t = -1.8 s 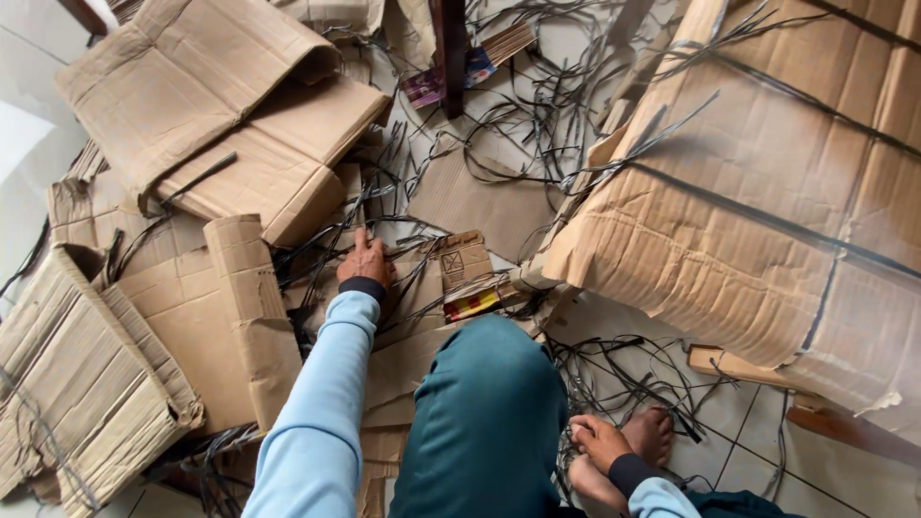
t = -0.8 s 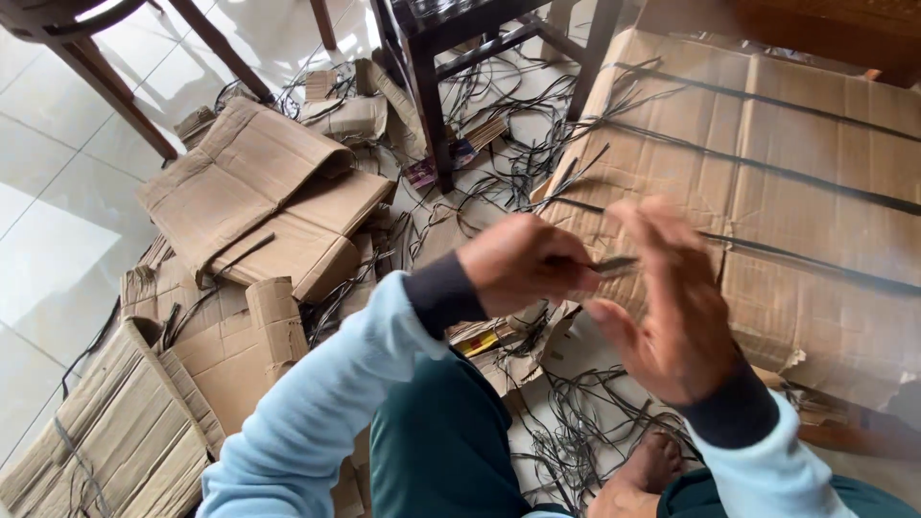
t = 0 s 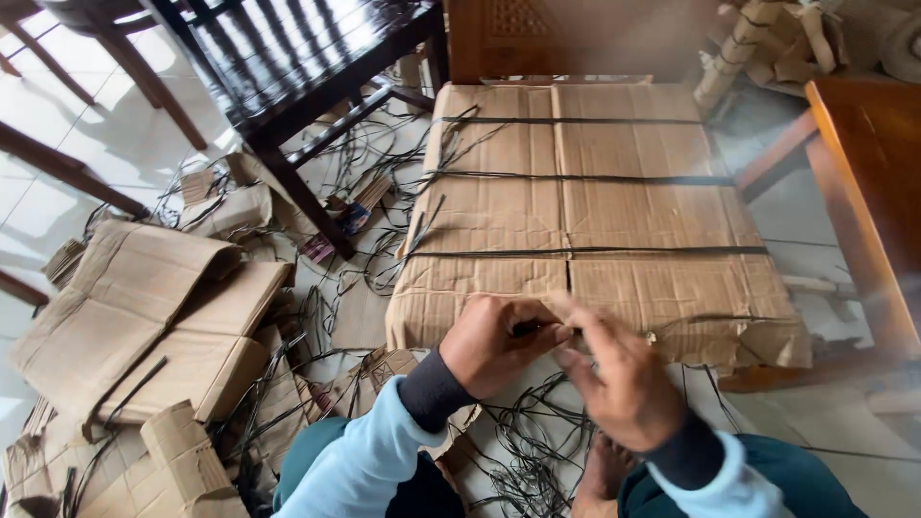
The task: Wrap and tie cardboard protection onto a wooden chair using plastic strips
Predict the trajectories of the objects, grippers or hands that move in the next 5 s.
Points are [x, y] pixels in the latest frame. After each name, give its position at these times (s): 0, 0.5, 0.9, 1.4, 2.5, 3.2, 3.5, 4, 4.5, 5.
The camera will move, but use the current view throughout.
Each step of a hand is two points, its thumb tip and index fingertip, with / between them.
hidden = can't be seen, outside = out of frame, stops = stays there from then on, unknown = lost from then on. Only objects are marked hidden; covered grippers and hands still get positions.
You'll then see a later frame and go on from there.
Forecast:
wooden chair wrapped in cardboard: [576, 187] [576, 187] [576, 187] [556, 181] [540, 176] [546, 165] stops
black plastic strip: [544, 328] [582, 270] [547, 279] [509, 293] [585, 278] [634, 281] [565, 268] [582, 230] [611, 222] [617, 317]
left hand: [555, 334]/[549, 336] [456, 282]/[452, 287] [398, 237]/[389, 251] [417, 182]/[424, 202] [459, 276]/[467, 270] [484, 320]/[482, 332] [538, 266]/[533, 274] [486, 240]/[482, 253] [468, 264]/[468, 272] [549, 272]/[548, 247]
right hand: [568, 349]/[570, 301] [728, 272]/[712, 281] [713, 298]/[701, 303] [631, 325]/[622, 376] [702, 209]/[682, 246] [787, 193]/[776, 203] [610, 250]/[625, 183] [689, 205]/[679, 227] [757, 207]/[745, 202] [647, 249]/[618, 236]

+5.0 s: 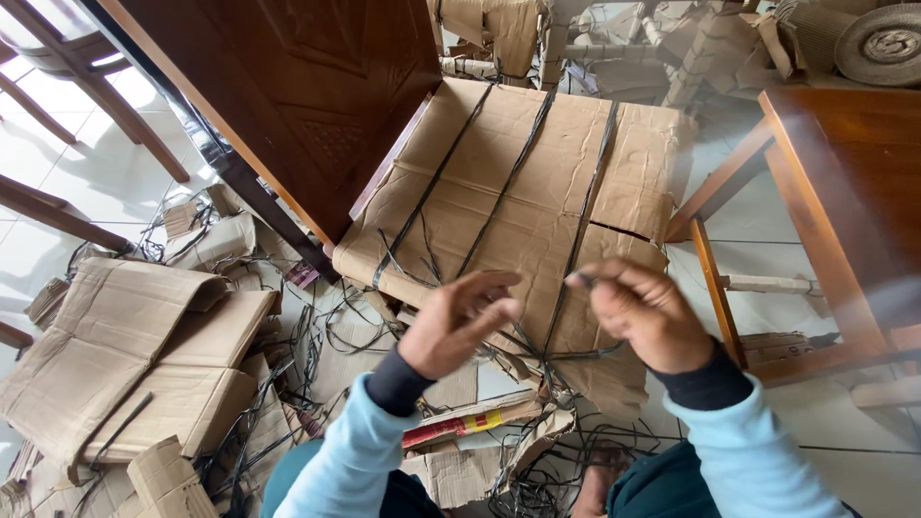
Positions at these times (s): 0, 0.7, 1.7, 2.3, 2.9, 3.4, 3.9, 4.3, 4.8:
wooden chair wrapped in cardboard: [504, 201] [494, 210] [516, 198] [531, 195] [524, 157] [529, 150] [530, 139] stops
black plastic strip: [583, 350] [588, 366] [634, 376] [770, 372] [753, 338] [765, 324] [743, 397] [534, 315] [528, 320]
left hand: [515, 308]/[516, 280] [294, 240]/[330, 245] [313, 240]/[357, 247] [330, 221]/[379, 241] [391, 207]/[372, 191] [395, 203]/[371, 181] [419, 235]/[419, 215] [530, 321]/[531, 310] [506, 329]/[508, 324]
right hand: [608, 280]/[581, 269] [632, 381]/[616, 366] [667, 359]/[641, 353] [731, 255]/[724, 277] [732, 185]/[716, 233] [748, 165]/[744, 230] [747, 234]/[693, 225] [538, 314]/[540, 323] [536, 316]/[533, 307]

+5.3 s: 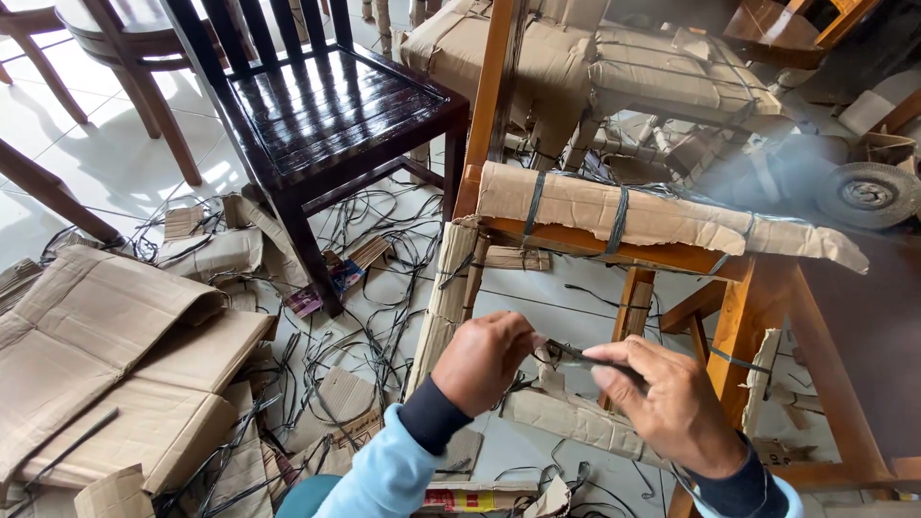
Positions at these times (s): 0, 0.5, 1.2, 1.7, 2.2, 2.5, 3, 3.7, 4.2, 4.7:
wooden chair wrapped in cardboard: [616, 223] [616, 223] [616, 223] [616, 223] [616, 223] [616, 223] [616, 223] [604, 216] [593, 220] [592, 265]
black plastic strip: [573, 354] [567, 330] [579, 336] [548, 371] [542, 374] [554, 375] [549, 342] [611, 358] [622, 366] [643, 433]
left hand: [535, 341]/[529, 344] [517, 322]/[508, 316] [519, 327]/[532, 315] [535, 338]/[539, 366] [527, 344]/[514, 358] [524, 380]/[531, 364] [531, 368]/[512, 375] [471, 275]/[422, 242] [456, 287]/[443, 288] [434, 339]/[425, 330]
right hand: [598, 374]/[593, 358] [613, 344]/[612, 343] [630, 366]/[625, 366] [573, 392]/[570, 389] [573, 391]/[568, 407] [582, 386]/[575, 390] [605, 369]/[597, 369] [786, 361]/[782, 364] [774, 368]/[762, 371] [784, 444]/[770, 441]

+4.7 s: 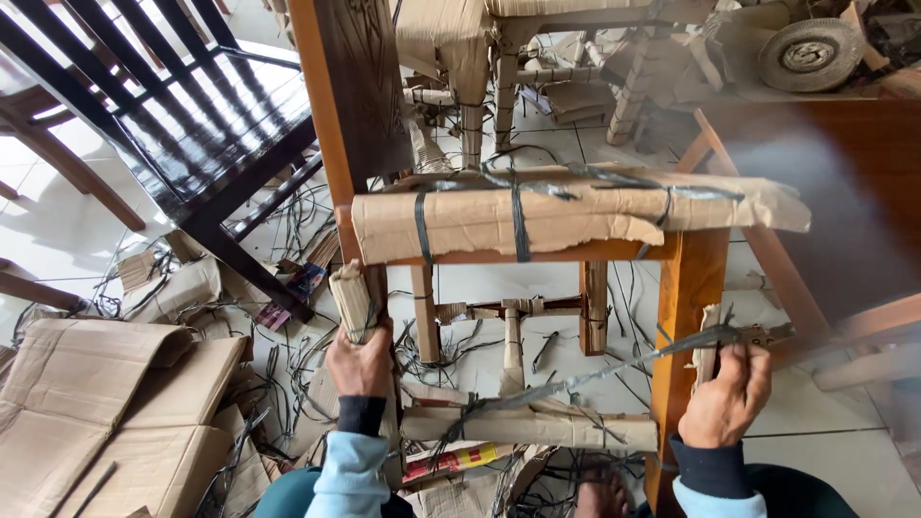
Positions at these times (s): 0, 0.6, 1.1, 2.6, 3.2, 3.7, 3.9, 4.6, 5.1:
wooden chair wrapped in cardboard: [518, 219] [531, 271] [537, 285] [529, 294] [531, 280] [538, 287] [533, 290] stops
black plastic strip: [604, 371] [619, 463] [621, 479] [626, 480] [727, 464] [692, 438] [664, 389] [667, 385] [560, 358]
left hand: [382, 329]/[374, 322] [394, 407]/[383, 399] [404, 424]/[388, 403] [403, 425]/[383, 406] [393, 419]/[374, 404] [401, 424]/[379, 409] [402, 422]/[378, 409] [407, 421]/[377, 399] [404, 425]/[373, 408]
right hand: [735, 353]/[722, 352] [742, 446]/[732, 435] [743, 470]/[736, 449] [746, 483]/[740, 474] [837, 491]/[821, 463] [710, 390]/[687, 378] [657, 369]/[613, 341] [618, 291]/[592, 263] [455, 284]/[440, 279]

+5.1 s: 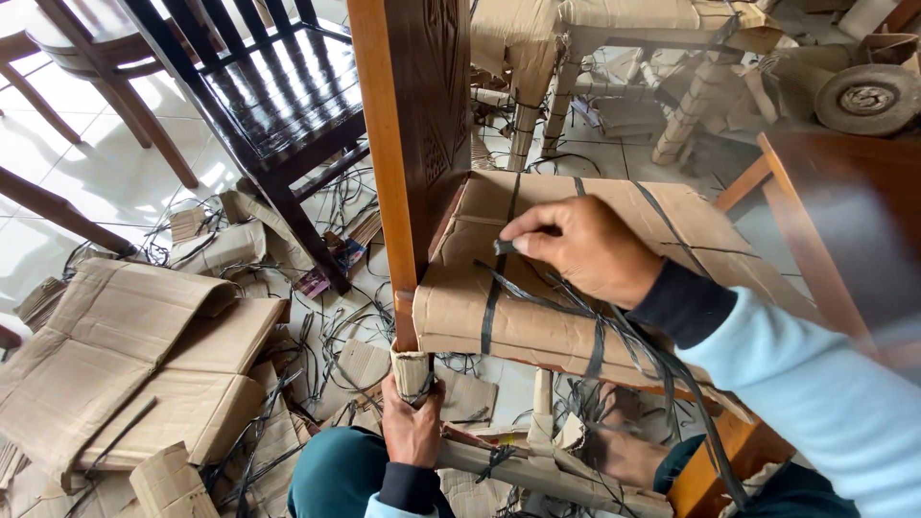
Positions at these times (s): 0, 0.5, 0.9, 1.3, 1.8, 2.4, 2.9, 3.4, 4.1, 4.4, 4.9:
wooden chair wrapped in cardboard: [583, 281] [588, 262] [582, 258] [580, 247] [582, 257] [574, 246] [577, 249] [569, 260] [504, 245] [477, 242] [468, 240]
black plastic strip: [619, 324] [570, 337] [558, 335] [489, 292] [462, 277] [490, 286] [469, 269] [448, 260] [401, 242] stops
left hand: [439, 389]/[409, 370] [439, 397]/[410, 378] [440, 393]/[412, 378] [440, 394]/[410, 378] [441, 393]/[410, 376] [441, 394]/[409, 377] [440, 390]/[408, 375] [435, 385]/[405, 373] [436, 392]/[402, 375] [418, 412]/[392, 377] [325, 309]/[318, 265]
right hand: [525, 245]/[510, 241] [467, 253]/[454, 225] [459, 268]/[446, 230] [484, 309]/[499, 270] [467, 284]/[468, 283] [490, 315]/[503, 286] [490, 277]/[492, 285] [459, 260]/[465, 273] [398, 335]/[424, 289] [407, 324]/[439, 299] [433, 327]/[450, 292]

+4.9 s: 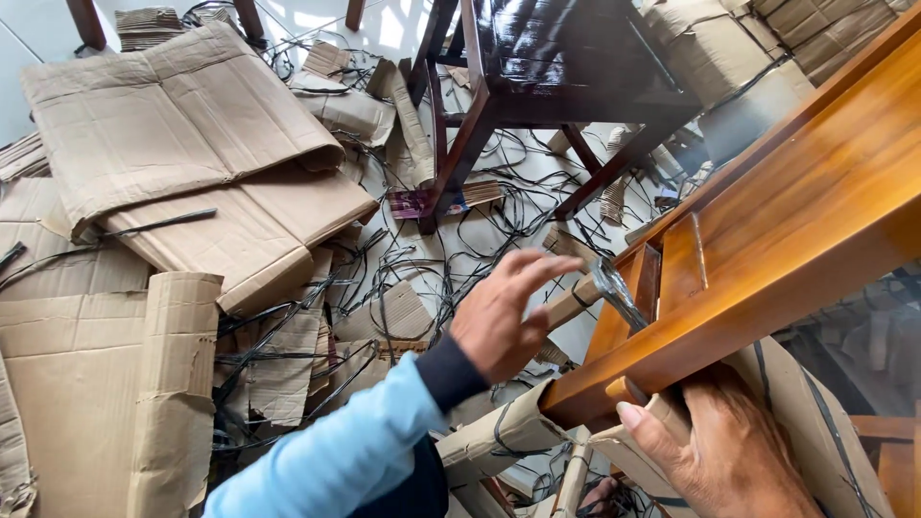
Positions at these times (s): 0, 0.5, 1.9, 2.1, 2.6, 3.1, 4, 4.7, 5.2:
wooden chair wrapped in cardboard: [748, 367] [764, 368] [780, 372] [786, 377] [783, 373] [782, 374] [829, 409] [847, 418] [834, 412]
black plastic strip: [616, 292] [596, 311] [455, 316] [431, 332] [515, 379] [582, 302] [572, 323] [576, 305] [557, 315]
left hand: [535, 310]/[574, 268] [581, 284]/[589, 296] [301, 320]/[321, 327] [274, 317]/[277, 313] [453, 340]/[436, 300] [537, 330]/[515, 297] [552, 345]/[537, 347] [520, 319]/[511, 325] [487, 330]/[500, 318]
right hand: [638, 417]/[654, 383] [642, 413]/[654, 376] [679, 398]/[690, 334] [679, 396]/[686, 333] [674, 393]/[682, 339] [670, 395]/[679, 348] [696, 389]/[695, 364] stops

